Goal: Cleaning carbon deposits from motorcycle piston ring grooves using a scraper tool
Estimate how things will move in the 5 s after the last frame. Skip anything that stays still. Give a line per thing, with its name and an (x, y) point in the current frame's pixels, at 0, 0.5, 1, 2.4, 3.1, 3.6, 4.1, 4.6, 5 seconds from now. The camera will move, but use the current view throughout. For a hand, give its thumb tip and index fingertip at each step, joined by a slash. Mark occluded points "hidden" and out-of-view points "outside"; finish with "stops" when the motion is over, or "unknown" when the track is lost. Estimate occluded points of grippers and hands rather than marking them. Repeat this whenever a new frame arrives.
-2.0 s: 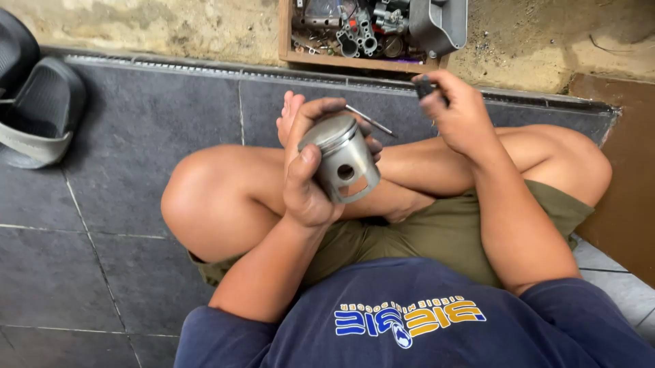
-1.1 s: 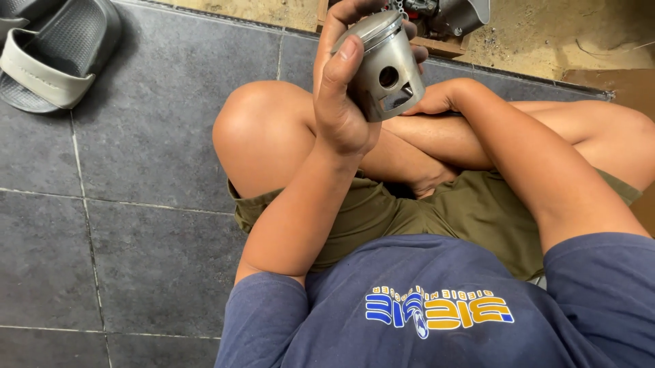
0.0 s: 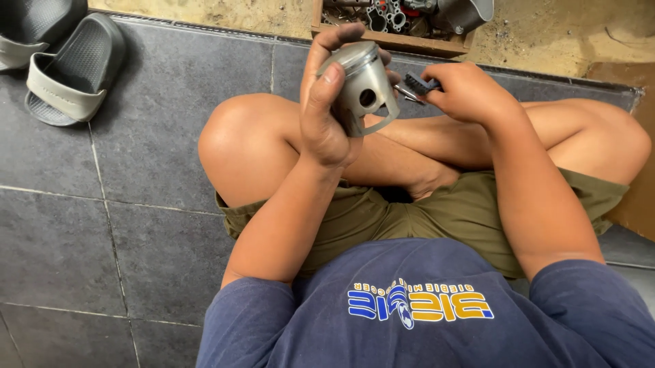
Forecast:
silver motorcycle piston: (360, 89) (389, 99) (385, 115) (353, 98) (345, 121) (367, 97) (400, 96) (393, 94) (394, 99)
blue-handled wire brush: (426, 89) (437, 78) (432, 78) hidden hidden hidden hidden hidden hidden
left hand: (338, 73)/(355, 28) (360, 76)/(390, 33) (350, 107)/(407, 30) (316, 92)/(358, 16) (312, 114)/(348, 61) (311, 65)/(353, 36) (370, 72)/(396, 51) (424, 109)/(388, 44) (426, 107)/(395, 58)
right hand: (432, 95)/(425, 86) (436, 84)/(429, 73) (430, 90)/(421, 73) (403, 87)/(413, 99) (397, 106)/(398, 94) (391, 141)/(394, 97) (424, 108)/(446, 106) (444, 113)/(448, 107) (435, 110)/(426, 110)

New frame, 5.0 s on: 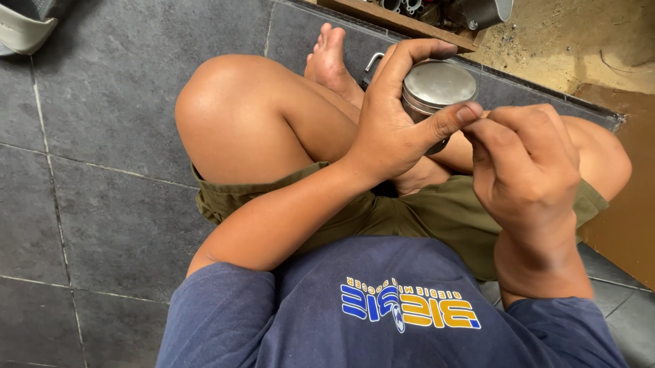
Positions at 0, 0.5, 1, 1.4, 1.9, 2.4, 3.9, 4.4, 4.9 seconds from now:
silver motorcycle piston: (438, 99) (436, 96) (438, 101) (436, 93) (417, 98) (417, 109) (426, 92) (429, 110) (433, 111)
small thin metal scraper piece: (483, 114) (461, 119) hidden hidden hidden hidden (480, 121) (477, 128) hidden
left hand: (477, 116)/(449, 50) (462, 100)/(448, 41) (460, 86)/(444, 61) (466, 84)/(446, 56) (442, 65)/(431, 55) (435, 96)/(426, 54) (429, 78)/(431, 20) (446, 122)/(440, 38) (456, 114)/(445, 41)
right hand: (478, 119)/(471, 118) (471, 132)/(466, 122) (463, 123)/(459, 117) (466, 115)/(463, 108) (451, 121)/(455, 125) (455, 128)/(458, 130) (488, 129)/(499, 120) (476, 135)/(497, 133) (464, 130)/(468, 135)

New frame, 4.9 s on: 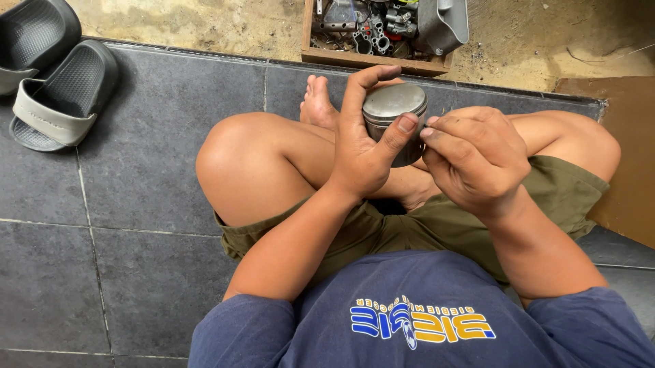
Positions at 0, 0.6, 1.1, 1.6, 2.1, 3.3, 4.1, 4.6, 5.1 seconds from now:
silver motorcycle piston: (396, 122) (403, 132) (412, 139) (409, 137) (420, 143) (405, 139) (392, 134) (392, 135) (398, 116)
small thin metal scraper piece: hidden hidden (439, 143) hidden hidden (463, 132) (433, 144) (443, 145) (442, 155)
left hand: (413, 120)/(392, 70) (428, 117)/(405, 79) (440, 128)/(420, 87) (422, 106)/(413, 80) (447, 129)/(423, 88) (401, 119)/(411, 78) (375, 118)/(393, 67) (392, 126)/(396, 69) (370, 103)/(386, 65)
right hand: (426, 132)/(427, 134) (434, 131)/(430, 139) (448, 148)/(445, 142) (420, 155)/(417, 161) (443, 145)/(436, 149) (472, 134)/(478, 112) (436, 149)/(444, 141) (447, 150)/(456, 144) (440, 158)/(456, 154)

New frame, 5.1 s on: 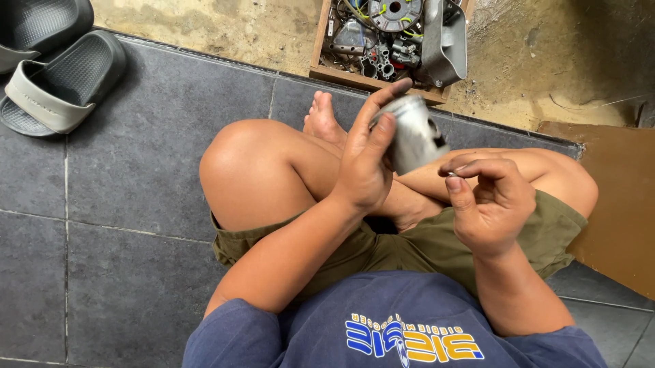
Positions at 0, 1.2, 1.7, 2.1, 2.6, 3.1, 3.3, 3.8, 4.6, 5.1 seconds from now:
silver motorcycle piston: (414, 134) (402, 123) (368, 116) (322, 97) (320, 89) (314, 79) (318, 77) (320, 65) (350, 76) (357, 80)
small thin metal scraper piece: (451, 175) (444, 178) (433, 178) (417, 139) hidden hidden hidden hidden hidden hidden
gray metal engine cover: (444, 44) (444, 44) (444, 44) (444, 44) (444, 44) (444, 44) (444, 44) (441, 46) (366, 21) (365, 20)
left hand: (391, 118)/(406, 85) (361, 103)/(398, 98) (326, 94)/(387, 82) (276, 83)/(343, 66) (277, 72)/(330, 50) (272, 64)/(313, 39) (278, 61)/(315, 39) (281, 51)/(317, 34) (320, 54)/(339, 45) (328, 63)/(348, 51)
right hand: (449, 177)/(465, 175) (445, 179)/(452, 174) (435, 179)/(446, 175) (420, 145)/(418, 134) (399, 127)/(402, 127) (397, 123)/(393, 119) (391, 110)/(388, 107) (434, 84)/(447, 67) (365, 74)/(371, 51) (429, 70)/(432, 45)

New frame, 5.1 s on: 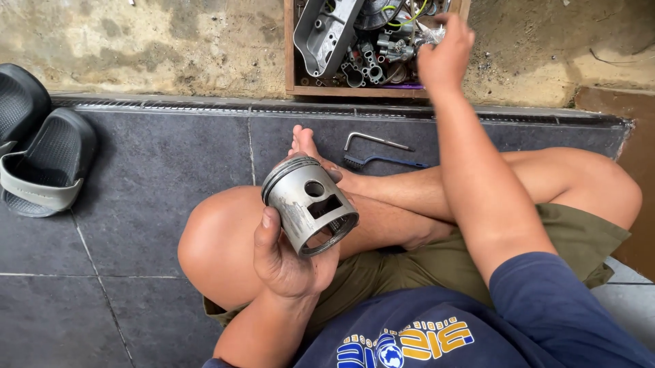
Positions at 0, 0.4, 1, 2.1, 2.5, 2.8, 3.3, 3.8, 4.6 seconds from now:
silver motorcycle piston: (309, 204) (312, 203) (316, 202) (322, 204) (338, 201) (354, 211) (355, 230) (351, 235) (388, 259)
small clear plastic bag of parts: (430, 36) (420, 51) (317, 26) stops
long bent metal scraper tool: hidden hidden hidden hidden hidden (574, 238) (423, 268) (417, 268) (429, 270)
left hand: (266, 211)/(298, 148) (271, 210)/(299, 150) (276, 208)/(304, 148) (280, 213)/(309, 151) (307, 210)/(308, 152) (319, 216)/(331, 178) (324, 237)/(333, 194) (320, 244)/(317, 198) (360, 247)/(372, 202)
right hand: (431, 51)/(433, 16) (415, 74)/(434, 44) (436, 17)/(435, 13) unknown

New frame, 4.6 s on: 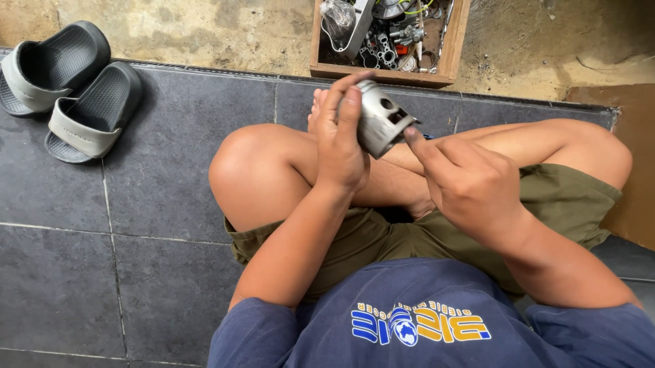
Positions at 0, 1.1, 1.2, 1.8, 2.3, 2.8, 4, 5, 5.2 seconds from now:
silver motorcycle piston: (382, 119) (385, 109) (388, 113) (395, 119) (388, 122) (390, 132) (376, 129) (382, 132) (387, 136)
long bent metal scraper tool: (418, 125) (423, 134) (423, 131) (422, 131) (428, 138) (429, 146) (428, 158) (430, 149) (433, 148)
left hand: (355, 89)/(366, 64) (371, 91)/(378, 70) (374, 93)/(381, 76) (365, 92)/(387, 82) (360, 90)/(384, 92) (367, 99)/(395, 104) (345, 116)/(378, 74) (357, 117)/(381, 96) (370, 133)/(383, 81)
right hand: (429, 148)/(412, 140) (457, 161)/(437, 129) (448, 147)/(430, 116) (459, 155)/(438, 124) (457, 165)/(438, 133) (464, 179)/(443, 141) (466, 181)/(445, 151) (458, 168)/(447, 146) (455, 166)/(445, 137)

